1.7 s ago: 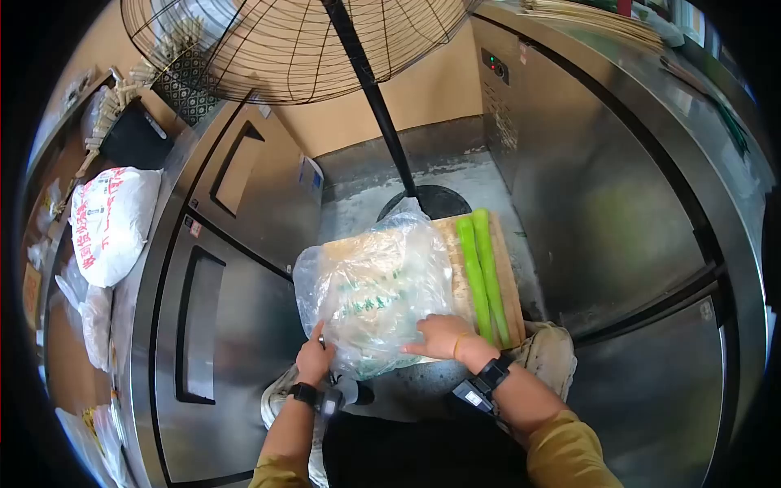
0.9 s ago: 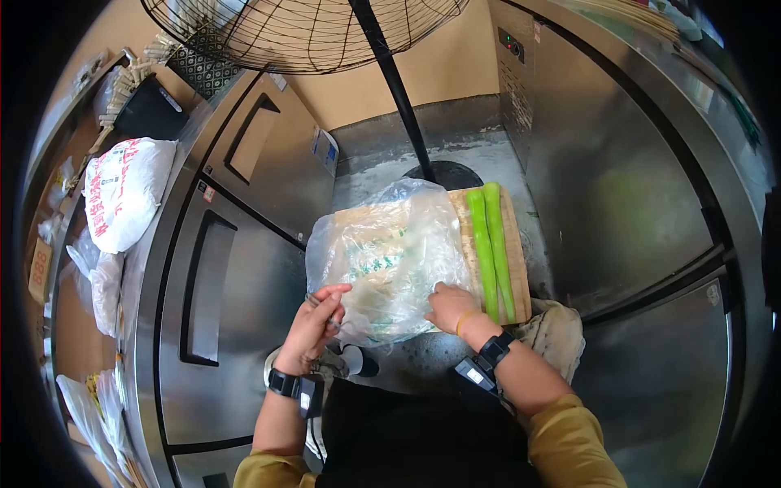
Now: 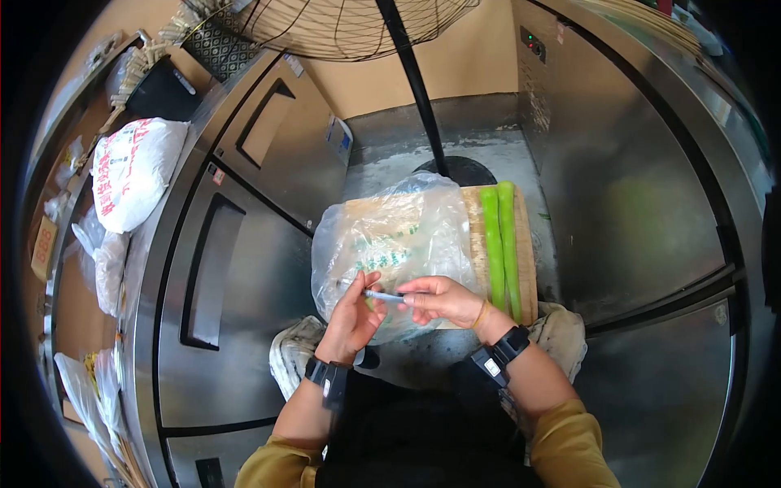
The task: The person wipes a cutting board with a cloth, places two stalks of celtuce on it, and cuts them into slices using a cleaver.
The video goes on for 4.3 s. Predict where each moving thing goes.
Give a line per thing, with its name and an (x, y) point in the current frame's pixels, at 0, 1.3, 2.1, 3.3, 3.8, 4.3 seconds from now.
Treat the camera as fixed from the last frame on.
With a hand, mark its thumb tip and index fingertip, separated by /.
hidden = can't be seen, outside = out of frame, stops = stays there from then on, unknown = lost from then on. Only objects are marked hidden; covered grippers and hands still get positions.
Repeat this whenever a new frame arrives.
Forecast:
clear plastic bag with green print: (393, 254) (393, 254) (393, 254) (375, 261) (373, 268) (388, 278)
metal peeler: (386, 296) (413, 257) (384, 309) (731, 101) hidden hidden
left hand: (359, 274)/(375, 277) outside (379, 303)/(389, 298) (349, 321)/(326, 292) (341, 315)/(338, 311) (394, 341)/(398, 316)
right hand: (407, 294)/(398, 296) (428, 287)/(428, 274) (411, 323)/(399, 315) unknown

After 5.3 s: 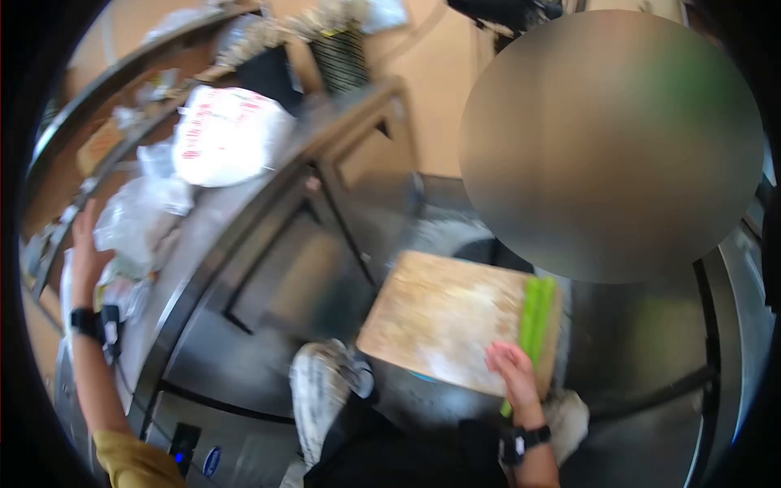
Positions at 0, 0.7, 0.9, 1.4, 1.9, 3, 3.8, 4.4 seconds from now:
clear plastic bag with green print: (137, 222) (170, 200) hidden hidden hidden hidden hidden hidden
thicker peeled celtuce stalk: (527, 329) (525, 337) (525, 337) (504, 335) (393, 323) (364, 334) stops
thinner peeled celtuce stalk: (542, 325) (540, 326) (540, 325) (511, 320) hidden (375, 324) (373, 335) (371, 334)
yellow and grey cloth: hidden hidden hidden hidden hidden (496, 374) (408, 375) (366, 369)
left hand: (104, 250)/(91, 201) (410, 335)/(419, 329) (406, 319)/(416, 318) (407, 318)/(418, 314) (370, 289)/(381, 285) (345, 282)/(357, 287) stops
right hand: (497, 356)/(494, 346) (510, 373)/(535, 351) (511, 372)/(536, 349) (485, 359)/(488, 354) (420, 386)/(419, 364) (625, 372)/(632, 328) (435, 378)/(418, 371) (387, 374)/(381, 366)

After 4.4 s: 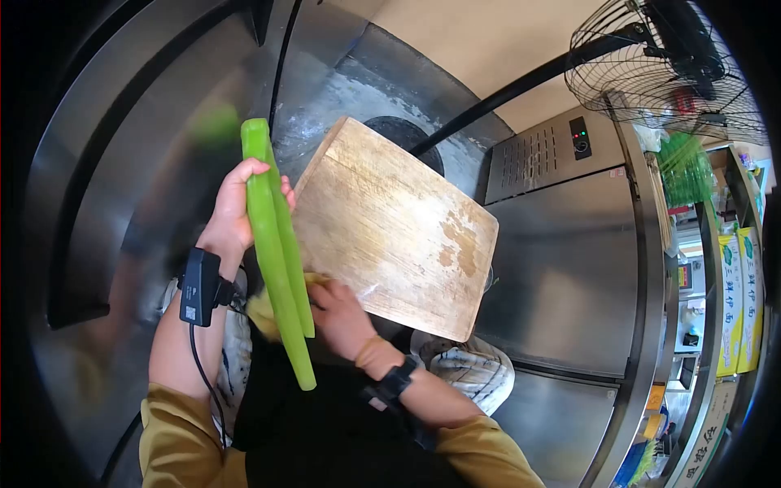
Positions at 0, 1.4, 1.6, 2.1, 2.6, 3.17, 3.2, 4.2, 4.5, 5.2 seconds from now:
thicker peeled celtuce stalk: (276, 256) (281, 249) (278, 247) (279, 248) (277, 251) (278, 251) (277, 251) (283, 251) (278, 251) (281, 240)
yellow and grey cloth: (283, 305) (398, 163) (318, 189) (468, 200) (422, 227) (374, 248) (340, 255) (392, 246) (420, 226) (343, 159)
left hand: (266, 165)/(275, 170) (276, 168)/(294, 166) (272, 168)/(291, 165) (272, 169)/(290, 167) (268, 165)/(284, 163) (271, 165)/(281, 169) (270, 165)/(280, 171) (278, 167)/(292, 167) (269, 169)/(283, 168) (275, 169)/(289, 165)
right hand: (320, 316)/(307, 302) (379, 199)/(364, 180) (336, 215)/(328, 199) (450, 202)/(456, 190) (425, 268)/(421, 247) (366, 304)/(355, 287) (341, 314)/(326, 300) (371, 279)/(363, 251) (428, 247)/(417, 229) (305, 201)/(296, 187)

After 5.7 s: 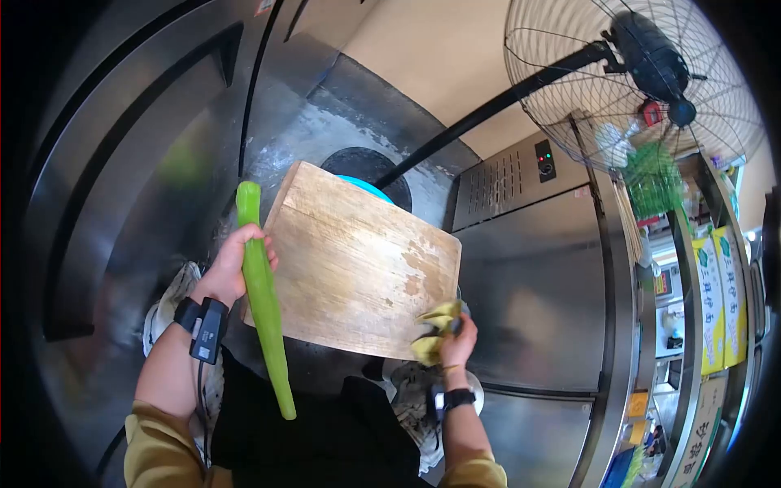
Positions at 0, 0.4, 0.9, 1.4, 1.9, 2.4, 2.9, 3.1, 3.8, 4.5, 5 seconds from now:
thicker peeled celtuce stalk: (265, 303) (262, 296) (251, 295) (242, 282) (248, 281) (250, 270) (276, 251) (297, 255) (373, 274) (313, 279) (314, 287)
thinner peeled celtuce stalk: (268, 318) (270, 343) (252, 326) (246, 321) hidden hidden hidden hidden (405, 253) (342, 282) (338, 284)
wooden cutting board: (356, 266) (350, 256) (344, 253) (351, 261) stops
yellow and grey cloth: (439, 332) (426, 347) (414, 344) (459, 329) (659, 390) (631, 427) stops
cleaver with wooden handle: hidden hidden hidden (651, 314) (651, 314) (651, 314) (649, 317) (649, 318) (647, 321) (690, 331) (514, 335)
left hand: (260, 232)/(265, 236) (252, 227)/(249, 230) (247, 232)/(241, 231) (241, 224)/(239, 230) (256, 234)/(259, 236) (260, 238)/(264, 240) (287, 246)/(290, 240) (309, 263)/(312, 240) (380, 301)/(402, 240) (341, 302)/(366, 282) (327, 322)/(346, 292)
right hand: (456, 332)/(461, 315) (435, 330)/(433, 323) (428, 329)/(425, 321) (484, 342)/(488, 322) (676, 389)/(686, 377) (637, 326)/(636, 322) (633, 277)/(638, 279) (639, 270)/(639, 279) (634, 336)/(639, 341) (674, 341)/(676, 335) (472, 369)/(478, 372)

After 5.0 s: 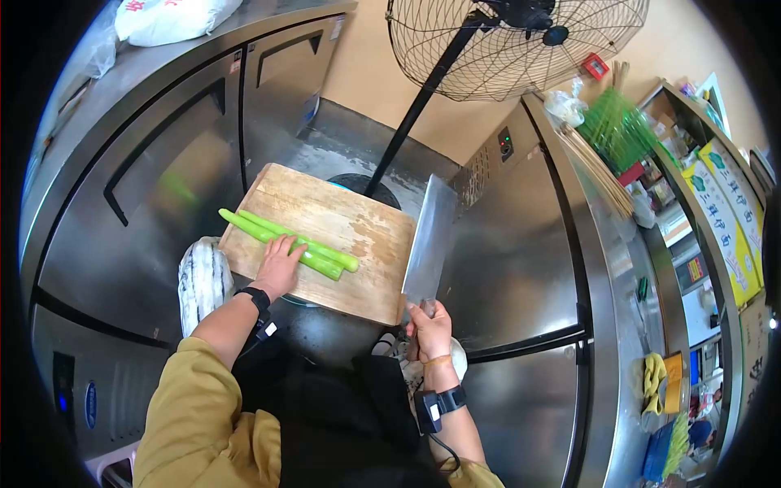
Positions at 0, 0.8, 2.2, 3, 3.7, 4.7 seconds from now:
thicker peeled celtuce stalk: (283, 246) (294, 232) (326, 209) (334, 223) stops
thinner peeled celtuce stalk: (299, 240) (313, 229) (344, 235) (325, 236) (297, 250) (304, 245)
cleaver with wooden handle: (430, 250) (406, 246) (427, 242) (437, 231) (366, 245) (358, 244)
left hand: (290, 271)/(305, 246) (311, 257)/(327, 229) (337, 219)/(347, 212) (327, 264)/(341, 251) (311, 270)/(321, 247) (312, 266)/(319, 245)
right hand: (410, 304)/(417, 308) (406, 270)/(408, 269) (421, 246)/(419, 250) (424, 246)/(424, 242) (367, 288)/(370, 286) (359, 289)/(365, 288)

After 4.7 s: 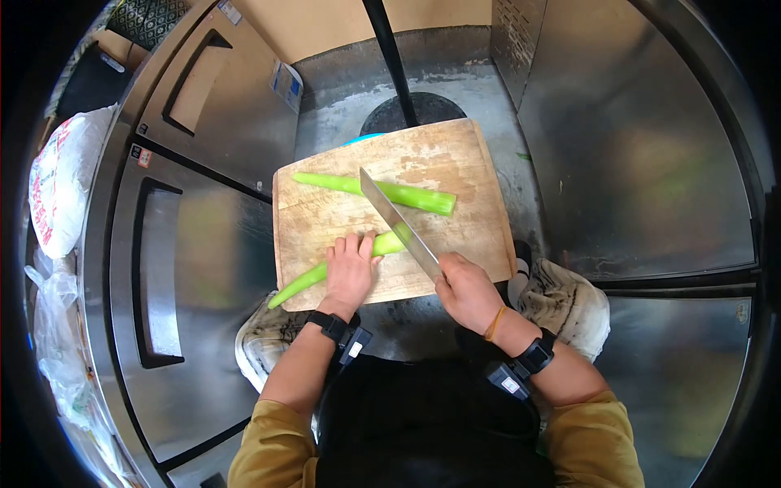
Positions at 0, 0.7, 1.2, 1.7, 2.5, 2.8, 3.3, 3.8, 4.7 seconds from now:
thinner peeled celtuce stalk: (342, 262) (340, 266) (360, 277) (360, 277) (360, 277) (360, 277) (360, 277) (360, 277) (365, 260)
cleaver with wooden handle: (400, 227) (390, 217) (483, 160) (505, 155) (500, 167) (498, 167) (496, 169) (487, 175) (497, 171)
small celtuce slice: hidden (414, 232) (423, 233) (478, 281) outside (551, 441) (518, 330) hidden hidden
left hand: (378, 259)/(372, 232) (380, 262)/(373, 235) (416, 243)/(412, 226) (445, 278)/(465, 263) outside/(541, 482) outside (489, 338)/(502, 322) outside (370, 268)/(379, 255)
right hand: (438, 278)/(445, 272) (435, 269)/(430, 259) (490, 210)/(487, 201) (505, 199)/(500, 190) (498, 200)/(497, 193) (495, 199)/(494, 191) (493, 200)/(491, 191) (487, 203)/(484, 194) (495, 199)/(492, 188)

